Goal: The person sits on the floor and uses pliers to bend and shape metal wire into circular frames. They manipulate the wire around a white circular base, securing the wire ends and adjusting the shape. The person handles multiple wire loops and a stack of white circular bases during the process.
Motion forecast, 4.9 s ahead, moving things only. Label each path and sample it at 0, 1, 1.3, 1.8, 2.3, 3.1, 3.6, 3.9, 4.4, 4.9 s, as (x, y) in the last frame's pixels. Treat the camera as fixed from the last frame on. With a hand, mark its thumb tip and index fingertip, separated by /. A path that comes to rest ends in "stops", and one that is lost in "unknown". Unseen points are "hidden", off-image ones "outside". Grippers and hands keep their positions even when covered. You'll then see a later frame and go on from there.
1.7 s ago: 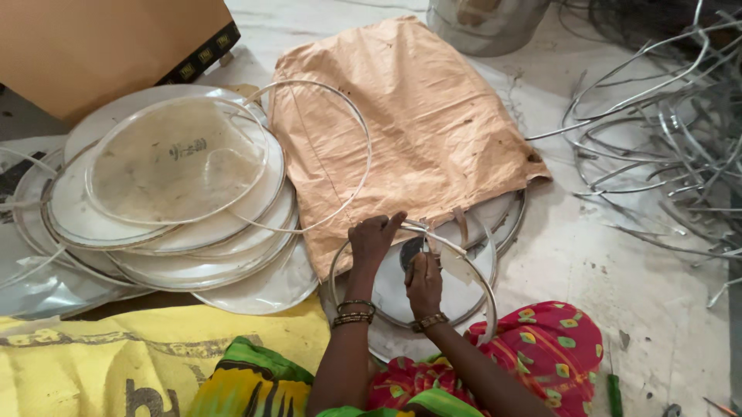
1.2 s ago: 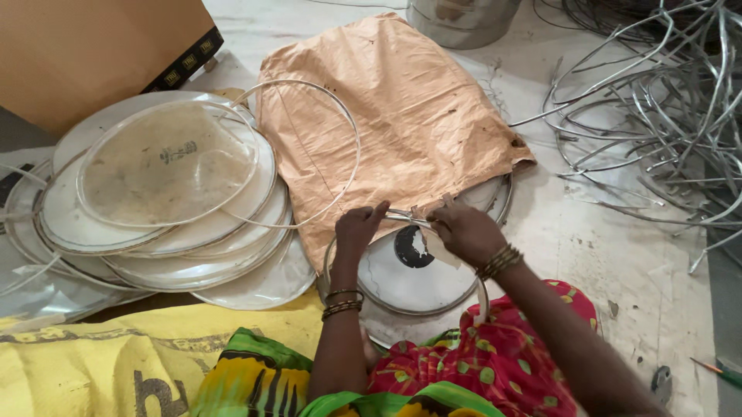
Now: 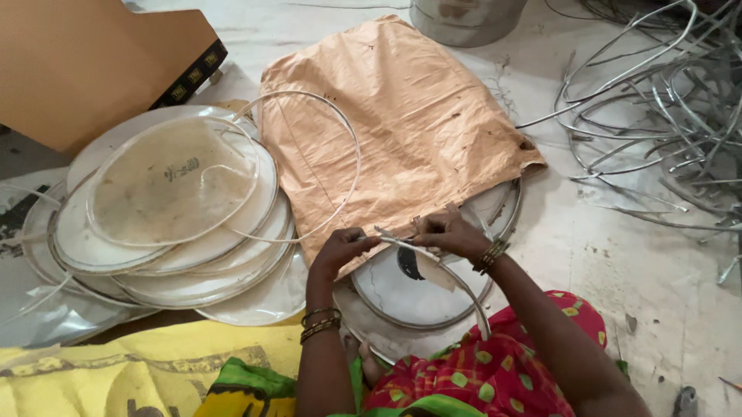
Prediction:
metal-rimmed circular hoop: (408, 299) (424, 295) (420, 296) (414, 299) (415, 299) (408, 300) (413, 298) (414, 298) (415, 301) (411, 296)
small red screwdriver: (420, 237) (392, 247) (401, 269) (451, 265) (426, 254) (413, 251) (414, 246) (414, 244) (416, 251) (409, 239)
right hand: (416, 242)/(426, 243) (372, 239)/(367, 256) (384, 271)/(392, 265) (452, 268)/(447, 259) (424, 258)/(423, 254) (414, 251)/(404, 252) (408, 250)/(409, 251) (413, 240)/(416, 255) (418, 246)/(413, 258) (409, 235)/(407, 245)

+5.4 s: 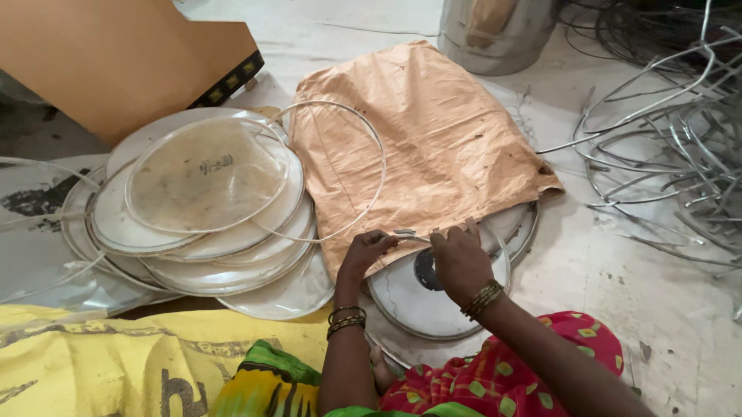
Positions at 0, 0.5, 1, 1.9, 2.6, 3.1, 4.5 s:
metal-rimmed circular hoop: (431, 301) (439, 303) (436, 305) (466, 250) (421, 172) (425, 195) (408, 204)
small red screwdriver: (438, 242) (434, 251) (428, 256) (468, 198) (443, 211) (456, 233) hidden
left hand: (397, 236)/(398, 242) (398, 237)/(398, 243) (396, 239)/(394, 246) (400, 200)/(414, 208) (432, 211)/(431, 191) (380, 211)/(399, 209) (404, 214)/(405, 206)
right hand: (436, 246)/(434, 237) (432, 257)/(439, 257) (428, 261)/(431, 260) (465, 205)/(467, 192) (438, 203)/(433, 200) (449, 229)/(441, 229) (486, 292)/(481, 292)

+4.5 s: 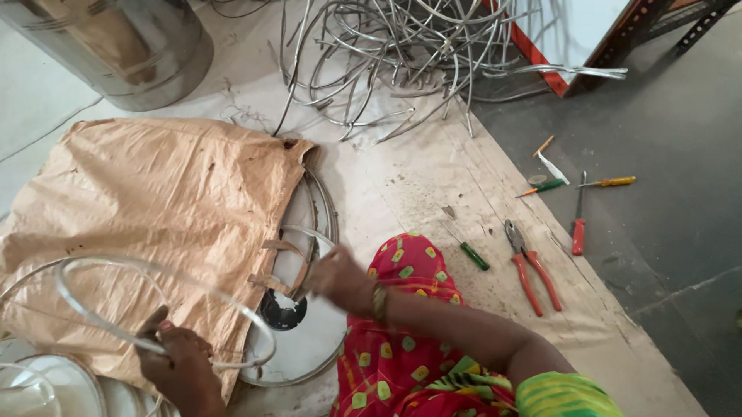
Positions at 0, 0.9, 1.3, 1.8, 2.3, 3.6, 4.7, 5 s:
metal-rimmed circular hoop: (165, 310) (168, 338) (168, 359) (134, 323) (145, 339) (132, 342) (142, 340) (140, 338)
red-handled pliers: (526, 259) (521, 262) (521, 246) (483, 205) (283, 350) (258, 368) (271, 379) (258, 380)
left hand: (168, 325)/(166, 313) (131, 327)/(110, 313) (123, 355)/(114, 341) (108, 335)/(105, 323) (85, 376)/(100, 352) (68, 383)/(90, 356) (85, 371)/(101, 347) (89, 364)/(103, 342)
right hand: (320, 286)/(317, 289) (515, 238)/(524, 232) (516, 258)/(528, 248) (485, 208)/(480, 209) (322, 337)/(306, 336) (307, 366)/(299, 358) (314, 364)/(303, 368) (305, 363)/(293, 364)

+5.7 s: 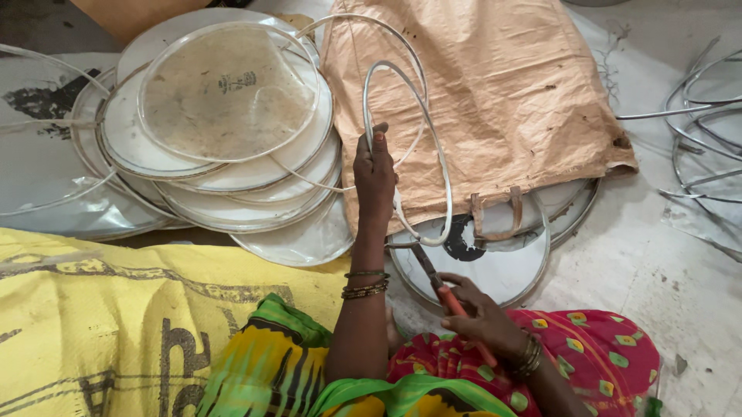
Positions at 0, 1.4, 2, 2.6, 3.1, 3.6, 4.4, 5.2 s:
metal-rimmed circular hoop: (407, 154) (444, 103) (448, 77) (447, 90) (443, 99) (444, 98) (443, 98) (456, 108)
red-handled pliers: (445, 295) (449, 245) (512, 242) (460, 255) (445, 247) (439, 245) (441, 238) (465, 230)
left hand: (380, 135)/(389, 127) (449, 92)/(440, 81) (448, 40)/(437, 44) (458, 50)/(450, 57) (451, 68)/(445, 74) (453, 68)/(448, 75) (449, 70)/(442, 73) (466, 55)/(461, 67)
right hand: (449, 323)/(440, 299) (442, 260)/(437, 252) (506, 268)/(486, 236) (476, 290)/(443, 247) (462, 267)/(423, 237) (464, 246)/(419, 235) (448, 242)/(418, 231) (465, 248)/(444, 226)

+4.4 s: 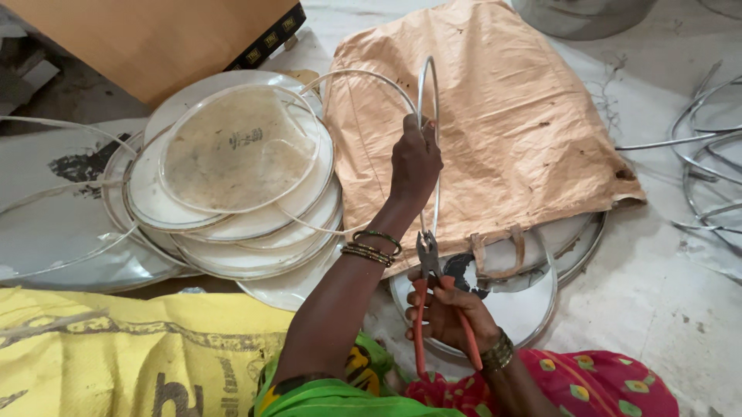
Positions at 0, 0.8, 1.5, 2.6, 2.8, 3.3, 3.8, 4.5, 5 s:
metal-rimmed circular hoop: (429, 147) (447, 152) (421, 106) (422, 116) (430, 116) (429, 116) (430, 116) (424, 114) (387, 126)
red-handled pliers: (434, 284) (458, 275) (430, 236) (427, 233) (430, 236) (425, 236) (423, 239) (446, 240) (411, 255)
left hand: (432, 122)/(426, 124) (452, 103)/(450, 113) (419, 87)/(431, 108) (429, 96)/(423, 110) (440, 103)/(431, 116) (440, 104)/(430, 118) (436, 103)/(426, 119) (421, 90)/(419, 108) (344, 101)/(357, 111)
right hand: (440, 288)/(412, 277) (458, 294)/(438, 271) (428, 256)/(409, 228) (424, 250)/(410, 230) (430, 254)/(412, 234) (428, 255)/(408, 232) (429, 260)/(404, 239) (445, 266)/(425, 245) (417, 284)/(392, 248)

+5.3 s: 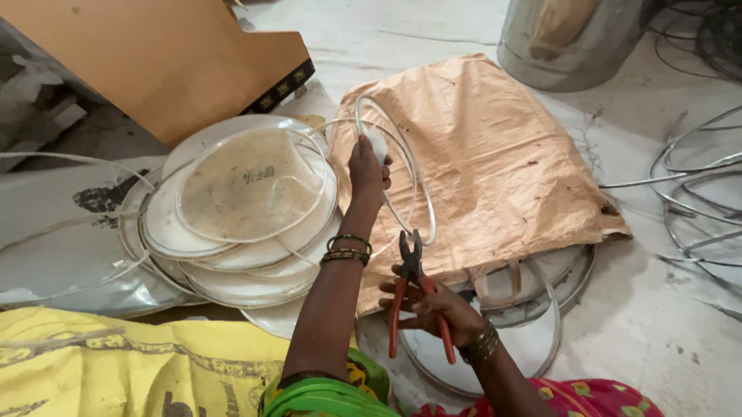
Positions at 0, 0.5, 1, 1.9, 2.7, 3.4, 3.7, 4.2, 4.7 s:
metal-rimmed circular hoop: (395, 169) (419, 161) (456, 203) (411, 177) (402, 160) (403, 176) (404, 174) (418, 158) (433, 183)
red-handled pliers: (413, 280) (430, 268) (430, 327) (447, 274) (425, 256) (444, 306) (435, 286) (439, 266) (473, 325)
left hand: (361, 137)/(377, 144) (418, 149)/(407, 148) (403, 153)/(396, 156) (413, 137)/(418, 136) (407, 137)/(399, 138) (377, 148)/(393, 154) (400, 144)/(409, 146) (420, 136)/(409, 133) (396, 152)/(385, 150)
right hand: (419, 308)/(395, 272) (428, 269)/(410, 261) (435, 349)/(423, 331) (448, 284)/(421, 264) (427, 266)/(410, 260) (450, 319)/(419, 298) (439, 286)/(410, 273) (444, 274)/(426, 270) (478, 344)/(457, 329)

